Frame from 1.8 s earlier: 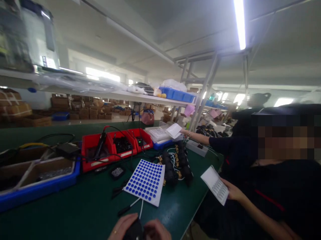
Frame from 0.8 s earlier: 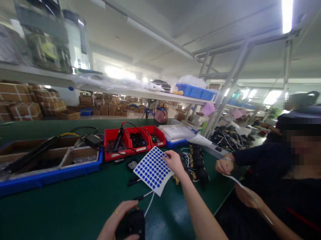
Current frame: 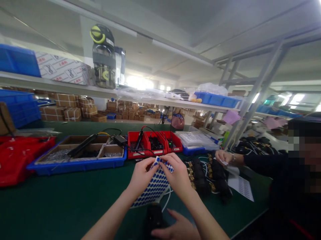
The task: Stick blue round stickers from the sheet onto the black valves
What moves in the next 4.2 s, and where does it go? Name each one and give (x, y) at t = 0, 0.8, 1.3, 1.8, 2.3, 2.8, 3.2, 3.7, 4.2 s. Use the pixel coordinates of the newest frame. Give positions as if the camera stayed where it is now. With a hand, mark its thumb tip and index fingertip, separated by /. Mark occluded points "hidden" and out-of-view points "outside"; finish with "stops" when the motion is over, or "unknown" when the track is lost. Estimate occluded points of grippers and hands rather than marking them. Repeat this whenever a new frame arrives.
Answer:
white sheet of blue round stickers: (152, 185) (158, 192) (166, 204) (139, 202) (136, 209) (136, 209) (136, 209) (136, 209) (127, 215)
black valve with brass fitting and white cable: (154, 217) (154, 217) (154, 217) (154, 217) (166, 214) (169, 214) (170, 212) (170, 213) (215, 196)
blue round sticker: (157, 160) (160, 169) (168, 179) (175, 207) (172, 206) (172, 206) (171, 207) (171, 208) hidden
left hand: (159, 164)/(160, 164) (161, 174)/(160, 175) (167, 181)/(168, 184) (131, 176)/(131, 174) (163, 212)/(164, 198) (168, 213)/(167, 198) (168, 213)/(168, 197) (169, 213)/(169, 199) (127, 193)/(127, 184)
right hand: (162, 163)/(160, 159) (160, 173)/(162, 171) (171, 183)/(169, 183) (177, 207)/(175, 212) (175, 207)/(173, 212) (176, 207)/(174, 212) (176, 207)/(174, 213) (175, 209)/(173, 210) (148, 191)/(144, 185)

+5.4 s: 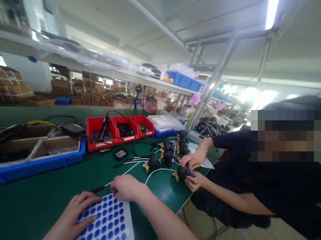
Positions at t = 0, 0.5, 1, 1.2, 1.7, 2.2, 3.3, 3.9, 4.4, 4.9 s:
white sheet of blue round stickers: (106, 221) (108, 219) (109, 218) outside (103, 234) (106, 215) stops
blue round sticker: hidden hidden hidden hidden hidden (165, 162) (155, 171) (155, 171) hidden hidden
blue round sticker: hidden hidden hidden hidden hidden hidden hidden hidden (125, 203) (144, 182)
right hand: (117, 194)/(114, 194) (116, 196)/(112, 195) (117, 201)/(115, 200) (119, 205)/(117, 202) (135, 184)/(136, 184) (166, 160)/(164, 163) (157, 170)/(156, 174) (157, 169)/(159, 171) (134, 203)/(129, 204) (126, 202)/(124, 202)

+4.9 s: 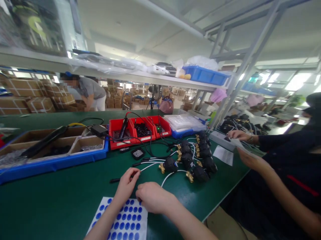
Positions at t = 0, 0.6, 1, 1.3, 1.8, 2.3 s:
blue round sticker: (160, 184) (179, 166) (193, 157) (189, 159) stops
left hand: (140, 172)/(141, 173) (166, 166)/(163, 162) (187, 161)/(185, 151) (186, 161)/(185, 154) stops
right hand: (143, 201)/(141, 201) (179, 169)/(180, 171) (193, 158)/(193, 158) (190, 159)/(190, 160) stops

